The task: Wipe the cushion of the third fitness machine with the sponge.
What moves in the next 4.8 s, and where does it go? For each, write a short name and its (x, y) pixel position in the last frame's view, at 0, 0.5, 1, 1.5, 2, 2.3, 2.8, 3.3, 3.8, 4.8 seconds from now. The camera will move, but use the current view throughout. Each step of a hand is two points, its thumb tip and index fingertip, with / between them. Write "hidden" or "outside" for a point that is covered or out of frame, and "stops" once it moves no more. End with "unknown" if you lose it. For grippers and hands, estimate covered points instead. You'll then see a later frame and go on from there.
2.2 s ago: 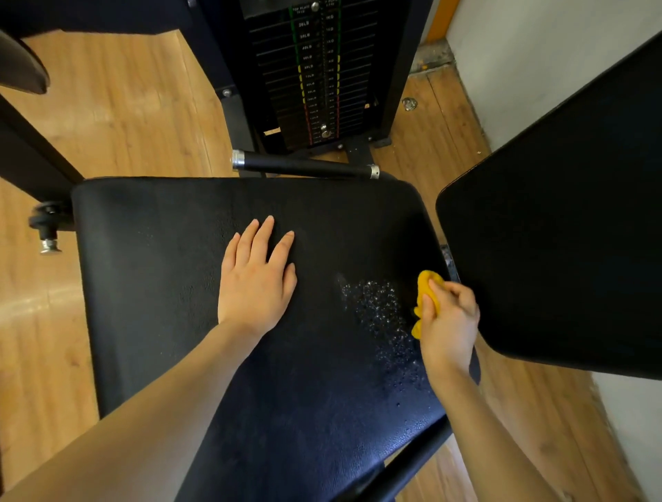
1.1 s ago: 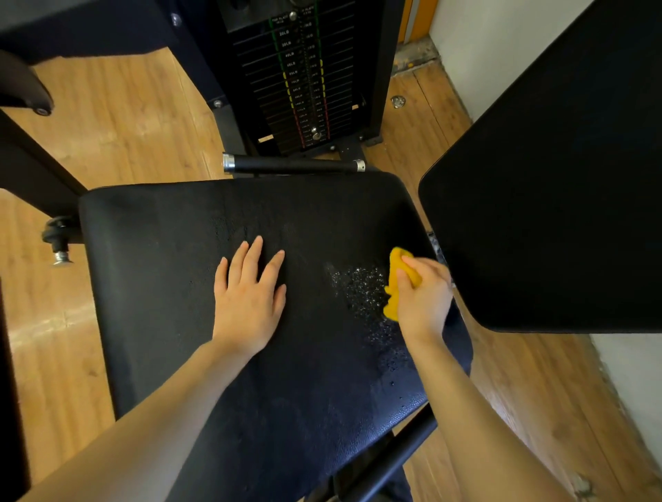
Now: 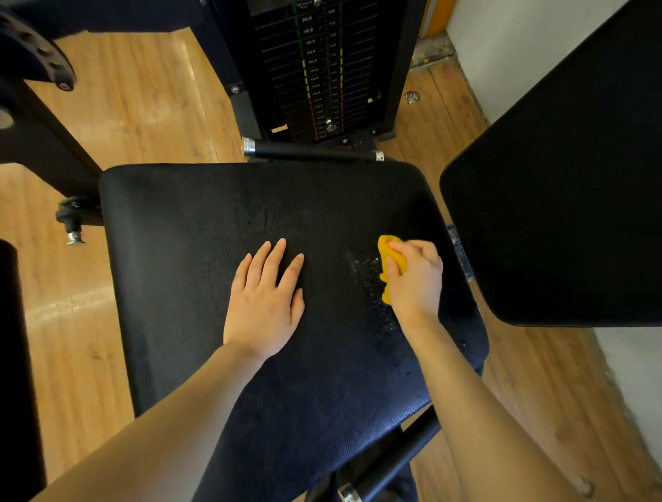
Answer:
yellow sponge: (391, 267) (391, 296) (388, 313) (361, 260) (370, 289) (357, 242) (365, 307) (359, 297) (372, 362) (394, 413)
left hand: (298, 287)/(293, 257) (298, 287)/(293, 257) (298, 286)/(293, 256) (298, 286)/(293, 256) (297, 285)/(294, 255) (297, 286)/(293, 255) (297, 286)/(294, 255) (296, 285)/(295, 255) (327, 323)/(319, 293) (329, 324)/(318, 293)
right hand: (393, 259)/(392, 240) (396, 280)/(395, 265) (387, 306)/(387, 285) (362, 248)/(363, 231) (369, 274)/(368, 257) (357, 229)/(360, 213) (364, 293)/(361, 277) (361, 292)/(359, 274) (371, 356)/(371, 333) (390, 403)/(390, 380)

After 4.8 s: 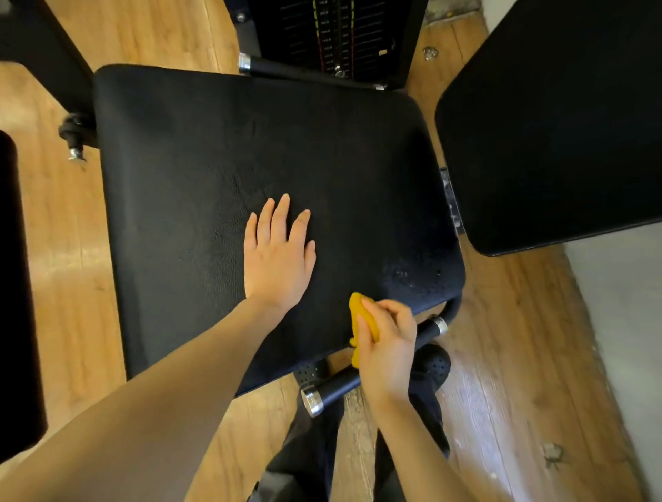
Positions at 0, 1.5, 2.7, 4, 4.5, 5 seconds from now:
yellow sponge: (361, 326) (387, 326) (420, 270) (441, 283) (423, 204) (427, 204)
left hand: (307, 239)/(299, 210) (308, 240)/(299, 213) (368, 265)/(364, 234) stops
right hand: (358, 317)/(360, 297) (386, 319)/(391, 304) (421, 259)/(425, 243) (436, 291)/(441, 269) (426, 203)/(431, 182) (420, 214)/(431, 196)

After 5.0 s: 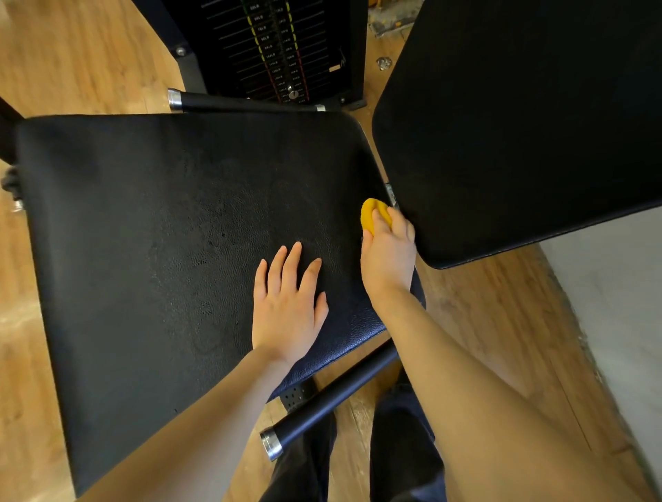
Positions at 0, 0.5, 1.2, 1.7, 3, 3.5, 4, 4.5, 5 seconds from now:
yellow sponge: (374, 220) (400, 288) (401, 287) (403, 290) (363, 346) (400, 324) (383, 335) (321, 365) (323, 367)
left hand: (318, 290)/(310, 260) (318, 291)/(312, 260) (318, 292)/(311, 261) (332, 290)/(337, 261) (344, 293)/(356, 264) (344, 294)/(357, 265) (336, 297)/(355, 269) (285, 332)/(307, 304) (287, 332)/(307, 304)
right hand: (368, 232)/(378, 212) (393, 297)/(407, 275) (392, 296)/(406, 277) (395, 297)/(411, 278) (357, 345)/(386, 341) (395, 322)/(419, 321) (379, 332)/(409, 333) (313, 362)/(346, 364) (313, 362)/(346, 363)

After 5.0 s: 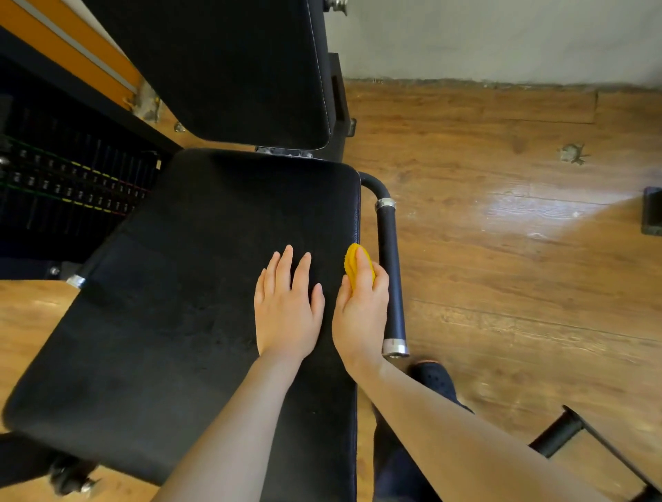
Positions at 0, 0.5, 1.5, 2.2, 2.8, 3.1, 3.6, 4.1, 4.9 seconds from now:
yellow sponge: (355, 269) (355, 266) (350, 321) (356, 351) (357, 425) (360, 389) (358, 496) (361, 480) (290, 402)
left hand: (312, 285)/(300, 257) (313, 283)/(300, 255) (319, 322)/(310, 291) (312, 366)/(306, 334) (314, 368)/(306, 333) (314, 379)/(308, 343) (313, 400)/(311, 363) (314, 400)/(310, 364) (241, 398)/(239, 369)
right hand: (346, 275)/(362, 248) (347, 274)/(362, 246) (343, 335)/(360, 299) (350, 356)/(367, 324) (353, 434)/(364, 397) (355, 390)/(369, 355) (352, 501)/(365, 464) (356, 482)/(370, 448) (272, 402)/(280, 366)

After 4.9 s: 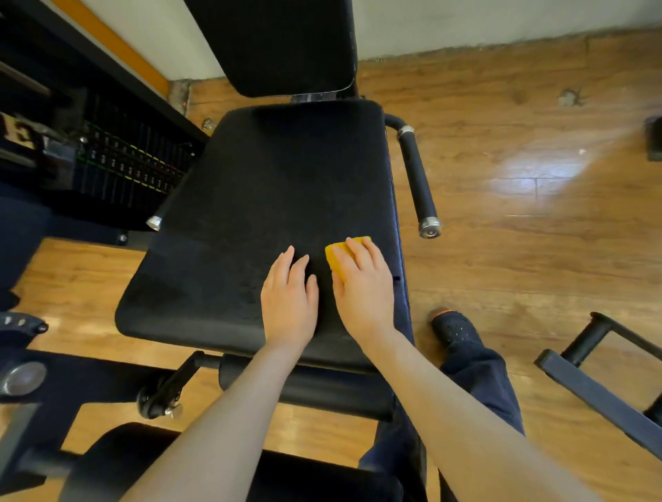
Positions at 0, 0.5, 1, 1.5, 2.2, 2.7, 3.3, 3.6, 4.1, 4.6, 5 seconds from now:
yellow sponge: (350, 267) (354, 273) (354, 262) (345, 252) (205, 179) (185, 161) (206, 127) (209, 132) (215, 127) (192, 164) (200, 149)
left hand: (308, 277)/(302, 258) (324, 263)/(313, 244) (375, 260)/(352, 248) (355, 254)/(339, 237) (211, 179)/(198, 167) (187, 162)/(178, 152) (205, 125)/(205, 117) (208, 132)/(211, 118) (214, 125)/(218, 112) (191, 164)/(193, 147) (197, 149)/(200, 135)
right hand: (334, 272)/(338, 244) (373, 243)/(372, 222) (409, 244)/(397, 225) (389, 204)/(375, 191) (254, 145)/(254, 127) (231, 132)/(234, 110) (239, 138)/(244, 119) (239, 135)/(245, 119) (230, 133)/(244, 118) stops

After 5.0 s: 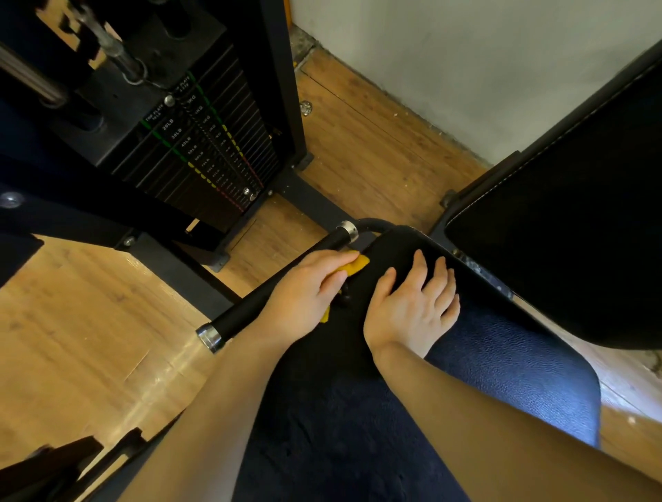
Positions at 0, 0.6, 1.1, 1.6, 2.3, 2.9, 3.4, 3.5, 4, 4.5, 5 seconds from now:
yellow sponge: (344, 274) (333, 284) (304, 304) (254, 350) (256, 357) (225, 379) (158, 445) (179, 426) (98, 501) (147, 460) outside
left hand: (341, 270)/(354, 245) (342, 277)/(350, 252) (310, 301)/(318, 273) (259, 353)/(275, 323) (252, 357)/(263, 326) (220, 374)/(235, 339) (148, 442)/(172, 407) (170, 419)/(192, 386) (81, 500)/(121, 459) (133, 460)/(165, 414) outside/(57, 495)
right hand: (392, 274)/(421, 256) (393, 274)/(421, 256) (394, 273)/(421, 256) (394, 274)/(421, 255) (293, 373)/(320, 335) (291, 371)/(318, 334) (291, 371)/(317, 333) (292, 370)/(317, 333) (286, 368)/(317, 332) stops

